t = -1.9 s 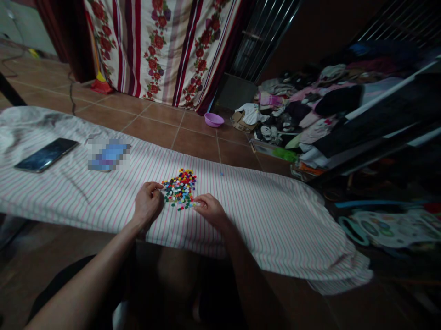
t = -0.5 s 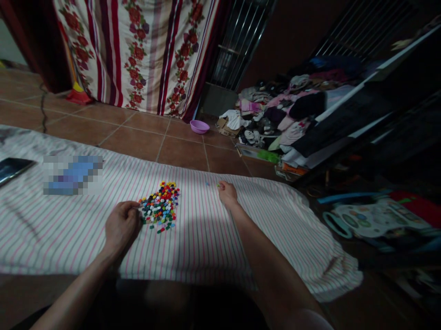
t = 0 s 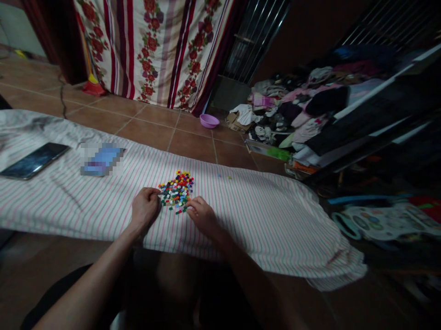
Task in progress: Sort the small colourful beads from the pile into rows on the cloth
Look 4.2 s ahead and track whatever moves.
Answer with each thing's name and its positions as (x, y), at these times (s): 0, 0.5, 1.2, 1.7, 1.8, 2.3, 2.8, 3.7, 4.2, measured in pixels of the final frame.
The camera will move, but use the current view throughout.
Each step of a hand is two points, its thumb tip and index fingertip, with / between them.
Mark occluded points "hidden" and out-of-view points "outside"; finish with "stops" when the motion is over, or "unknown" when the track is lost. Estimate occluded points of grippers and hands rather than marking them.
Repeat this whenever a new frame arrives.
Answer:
light blue bead: hidden hidden (189, 200) (223, 181) (221, 177) stops
white bead: hidden hidden hidden hidden hidden hidden hidden (188, 190) (240, 183)
right hand: (190, 208)/(185, 207) (192, 209)/(186, 207) (192, 209)/(189, 203) (225, 182)/(222, 180) (223, 179)/(221, 176) (220, 178)/(218, 175) (220, 175)/(216, 174) (192, 195)/(187, 192) (241, 185)/(238, 184)

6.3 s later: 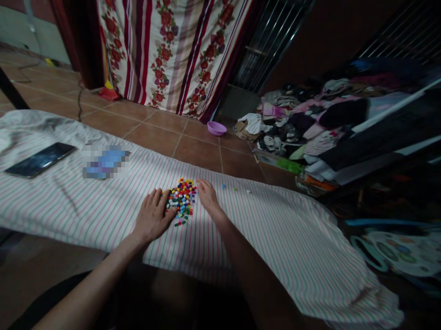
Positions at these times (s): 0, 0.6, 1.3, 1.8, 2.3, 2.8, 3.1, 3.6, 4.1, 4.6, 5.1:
pile of colourful beads: (183, 200) (175, 204) (183, 207) (194, 202) stops
yellow bead: hidden hidden hidden hidden (197, 210) (196, 212) (199, 213) (207, 214) (225, 208) (224, 201) (223, 202)
left hand: (172, 209)/(169, 193) (177, 210)/(172, 192) (181, 219)/(176, 195) (178, 210)/(178, 194) (176, 210)/(178, 197) (171, 207)/(175, 199) (178, 203)/(180, 198) (199, 223)/(202, 210) (206, 226)/(207, 220) (205, 225)/(205, 219) (201, 228)/(204, 222)
right hand: (198, 184)/(193, 182) (180, 194)/(174, 189) (194, 209)/(189, 201) (197, 204)/(190, 196) (201, 211)/(195, 209) (198, 214)/(195, 215) (202, 214)/(199, 214) (209, 216)/(206, 216) (227, 212)/(223, 208) (225, 203)/(223, 200) (224, 202)/(223, 201)

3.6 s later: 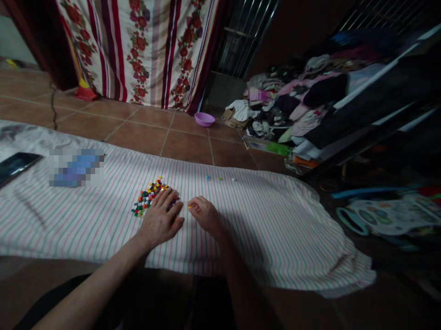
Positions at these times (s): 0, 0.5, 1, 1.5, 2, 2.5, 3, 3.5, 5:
yellow bead: (189, 207) (208, 199) (208, 192) stops
red bead: (181, 221) (181, 221) (181, 221) (181, 221) (181, 221) (181, 221) (183, 222) (207, 204) (221, 194)
left hand: (180, 217)/(182, 204) (188, 220)/(190, 214) (187, 218)/(187, 213) (183, 222)/(186, 216) (155, 199)/(161, 193) (155, 205)/(155, 194) stops
right hand: (192, 209)/(189, 209) (211, 203)/(207, 199) (209, 193)/(207, 191) (208, 193)/(207, 192) (211, 192)/(210, 191) (184, 222)/(184, 218) (185, 225)/(183, 225) (210, 209)/(207, 208) (222, 196)/(218, 193)

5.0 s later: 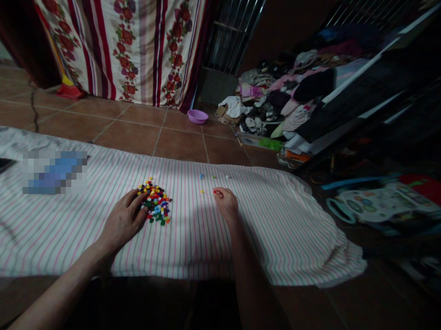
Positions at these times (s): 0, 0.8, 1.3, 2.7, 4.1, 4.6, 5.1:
pale pink bead: hidden hidden hidden (163, 206) (190, 198) (225, 192) (229, 194)
right hand: (216, 194)/(212, 192) (216, 194)/(213, 192) (198, 195)/(196, 194) (164, 207)/(164, 210) (192, 200)/(191, 199) (226, 191)/(226, 190) (231, 194)/(230, 192)

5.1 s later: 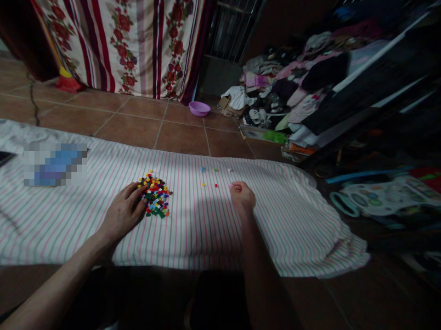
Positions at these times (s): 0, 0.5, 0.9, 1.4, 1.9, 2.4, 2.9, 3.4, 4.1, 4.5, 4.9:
dark blue bead: hidden hidden hidden hidden hidden (167, 197) (217, 180) (242, 171) stops
left hand: (145, 200)/(147, 188) (146, 200)/(145, 188) (145, 199)/(145, 188) (144, 198)/(145, 188) (142, 198)/(145, 188) (143, 197)/(146, 188) (142, 190)/(144, 190) (146, 192)/(145, 191) stops
right hand: (233, 187)/(232, 185) (232, 188)/(231, 186) (232, 188)/(232, 186) (216, 181)/(216, 179) (171, 200)/(166, 201) (172, 202)/(168, 203) (219, 182)/(218, 180) (245, 173)/(243, 172) (244, 173)/(241, 172) (247, 173)/(242, 171) (228, 171)/(224, 169)

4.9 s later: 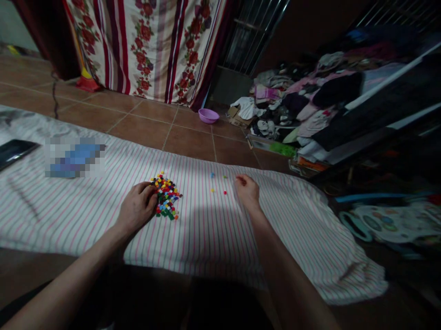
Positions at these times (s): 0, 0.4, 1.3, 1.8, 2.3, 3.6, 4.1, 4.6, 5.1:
pale grey bead: hidden hidden hidden (174, 200) (178, 198) (226, 194) (259, 198) stops
left hand: (156, 194)/(156, 191) (152, 194)/(157, 191) (152, 198)/(157, 196) stops
right hand: (238, 180)/(235, 177) (189, 192)/(184, 191) (177, 202)/(172, 201) (176, 204)/(174, 203) (179, 203)/(178, 203) (227, 195)/(224, 193) (262, 201)/(259, 198) stops

